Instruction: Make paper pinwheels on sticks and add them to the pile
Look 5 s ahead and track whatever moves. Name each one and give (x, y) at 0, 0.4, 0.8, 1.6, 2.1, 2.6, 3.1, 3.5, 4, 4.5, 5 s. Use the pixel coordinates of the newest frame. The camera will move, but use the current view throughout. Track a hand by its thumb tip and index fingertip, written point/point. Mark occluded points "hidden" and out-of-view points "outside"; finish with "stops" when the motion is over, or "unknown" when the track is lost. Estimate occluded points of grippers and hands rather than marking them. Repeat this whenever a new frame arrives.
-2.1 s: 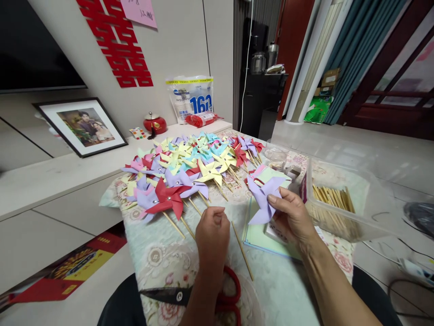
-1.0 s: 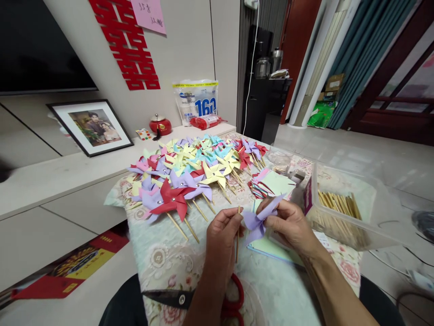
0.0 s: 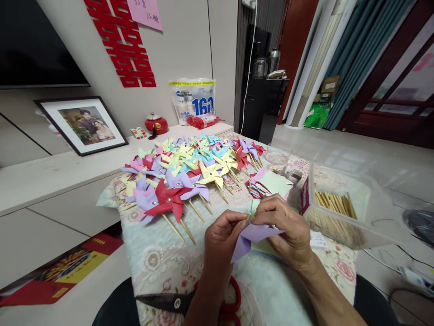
left hand: (249, 220)/(247, 219) (249, 221)/(249, 220) (249, 223)/(249, 222) (246, 222)/(248, 222) (243, 223)/(249, 225) (243, 226)/(250, 225) (243, 228)/(250, 224) (245, 230)/(253, 225) (244, 232)/(253, 228) (242, 232)/(253, 228) (241, 228)/(251, 226)
right hand: (258, 222)/(252, 225) (259, 222)/(252, 225) (259, 221)/(253, 227) (257, 222)/(252, 228) (259, 224)/(254, 229) (262, 223)/(256, 230) (260, 223)/(257, 231) (259, 225)/(257, 230) (262, 225)/(261, 233) (260, 222)/(255, 222) (262, 221)/(254, 226)

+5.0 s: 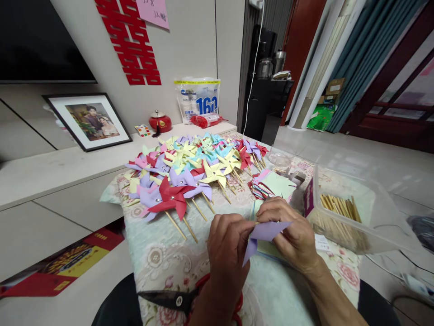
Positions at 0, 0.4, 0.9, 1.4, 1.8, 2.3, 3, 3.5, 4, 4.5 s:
purple paper pinwheel: (262, 234) (261, 229) (266, 234) (262, 226) (256, 225) (253, 220) (252, 218) (252, 218) (241, 210) (233, 208)
left hand: (245, 228)/(256, 226) (244, 229)/(257, 223) (243, 231)/(261, 229) (248, 230)/(260, 234) (257, 240)/(255, 234) (264, 233)/(257, 229) (262, 234)/(254, 227) (263, 235)/(255, 228) (253, 224)/(244, 219) (247, 221)/(238, 214)
right hand: (266, 221)/(258, 226) (268, 220)/(261, 224) (269, 229)/(267, 234) (264, 227)/(261, 226) (259, 224)/(266, 228) (258, 219)/(259, 217) (266, 211)/(255, 203) (265, 209)/(256, 209) (267, 205)/(262, 203) (252, 217)/(243, 210)

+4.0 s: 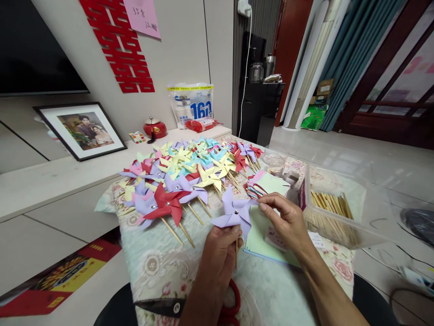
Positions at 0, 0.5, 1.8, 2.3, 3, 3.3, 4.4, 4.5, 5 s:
purple paper pinwheel: (235, 213) (228, 210) (253, 218) (233, 211) (239, 212) (227, 208) (232, 170) (235, 144) (252, 137)
wooden stick: (237, 249) (234, 248) (244, 228) (237, 251) (241, 252) (237, 244) (242, 188) (246, 164) (257, 156)
left hand: (247, 226)/(238, 222) (241, 222)/(233, 217) (250, 229)/(245, 223) (245, 225)/(237, 218) (251, 230)/(245, 219) (241, 223)/(235, 219) (234, 221)/(226, 213) (235, 222)/(228, 213) (238, 222)/(230, 215)
right hand: (260, 206)/(256, 204) (247, 219)/(237, 212) (250, 214)/(254, 217) (248, 217)/(249, 214) (245, 220)/(245, 221) (245, 220)/(243, 221) (242, 195)/(246, 202) (245, 174)/(250, 181) (251, 154)/(254, 152)

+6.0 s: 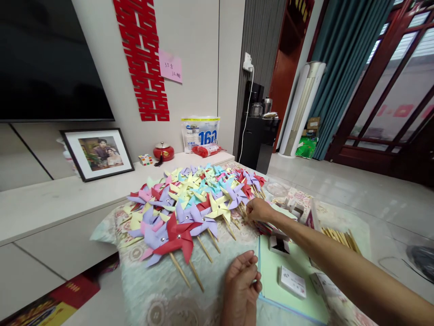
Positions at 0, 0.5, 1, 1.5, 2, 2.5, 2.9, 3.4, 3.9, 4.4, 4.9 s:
purple paper pinwheel: (237, 195) (228, 203) stops
wooden stick: (243, 212) (239, 218) (241, 221) stops
left hand: (261, 266)/(252, 256) (261, 265)/(252, 255) (252, 258)/(250, 257) (259, 264)/(253, 255) (261, 263)/(254, 254) (263, 264)/(256, 257) (265, 264)/(257, 257) stops
right hand: (245, 218)/(245, 213) (243, 223)/(245, 218) (239, 295)/(232, 305) (284, 220)/(279, 223) (272, 221)/(277, 219) (273, 224)/(276, 220) (273, 225)/(275, 219) (273, 223)/(275, 219) (277, 215)/(277, 221) (273, 219)/(277, 222) (273, 220)/(276, 222)

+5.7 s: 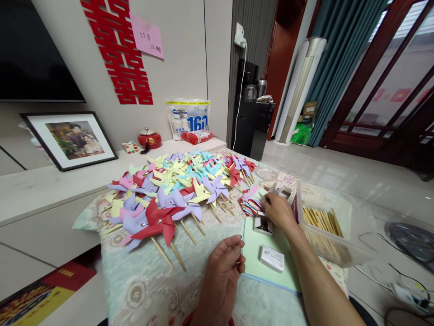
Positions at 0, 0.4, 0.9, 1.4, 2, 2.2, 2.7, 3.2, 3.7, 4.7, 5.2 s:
light green paper square: (262, 193) (262, 192) (265, 183) (217, 245) (208, 282) (210, 279) (209, 281) (220, 293) (219, 288) (216, 285) (215, 281)
red-handled scissors: (230, 321) (230, 321) (230, 321) (230, 321) outside outside outside stops
left hand: (245, 246)/(239, 240) (244, 246)/(239, 239) (244, 245)/(238, 239) (200, 256)/(195, 245) outside outside (210, 317)/(216, 291) (202, 316)/(214, 309) (212, 312)/(214, 312) (205, 304)/(215, 286) (211, 292)/(202, 273)
right hand: (264, 200)/(263, 203) (273, 200)/(268, 193) (274, 188)/(270, 181) (235, 244)/(225, 242) (223, 293)/(214, 304) (232, 293)/(215, 292) (232, 298)/(224, 303) (237, 312)/(215, 266) (234, 296)/(217, 277) (231, 284)/(217, 270) (232, 286)/(216, 265)

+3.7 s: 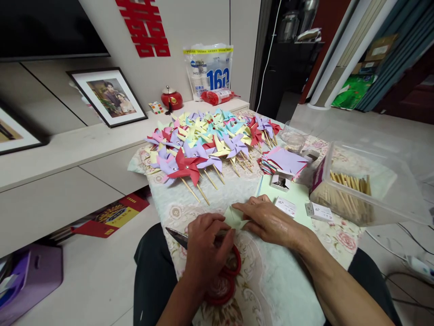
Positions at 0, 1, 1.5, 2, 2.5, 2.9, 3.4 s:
light green paper square: (234, 217) (232, 216) (231, 214) (234, 212) (238, 204) (241, 204) (243, 212)
left hand: (228, 230)/(230, 230) (223, 225)/(231, 217) (228, 220)/(221, 208) (225, 222)/(226, 211) (235, 216)/(228, 202) (244, 211)/(242, 218) (244, 215)/(242, 225)
right hand: (246, 225)/(233, 211) (244, 218)/(233, 207) (245, 219)/(233, 204) (240, 218)/(234, 191) (242, 208)/(239, 189) (241, 211)/(239, 189) (243, 205)/(245, 207)

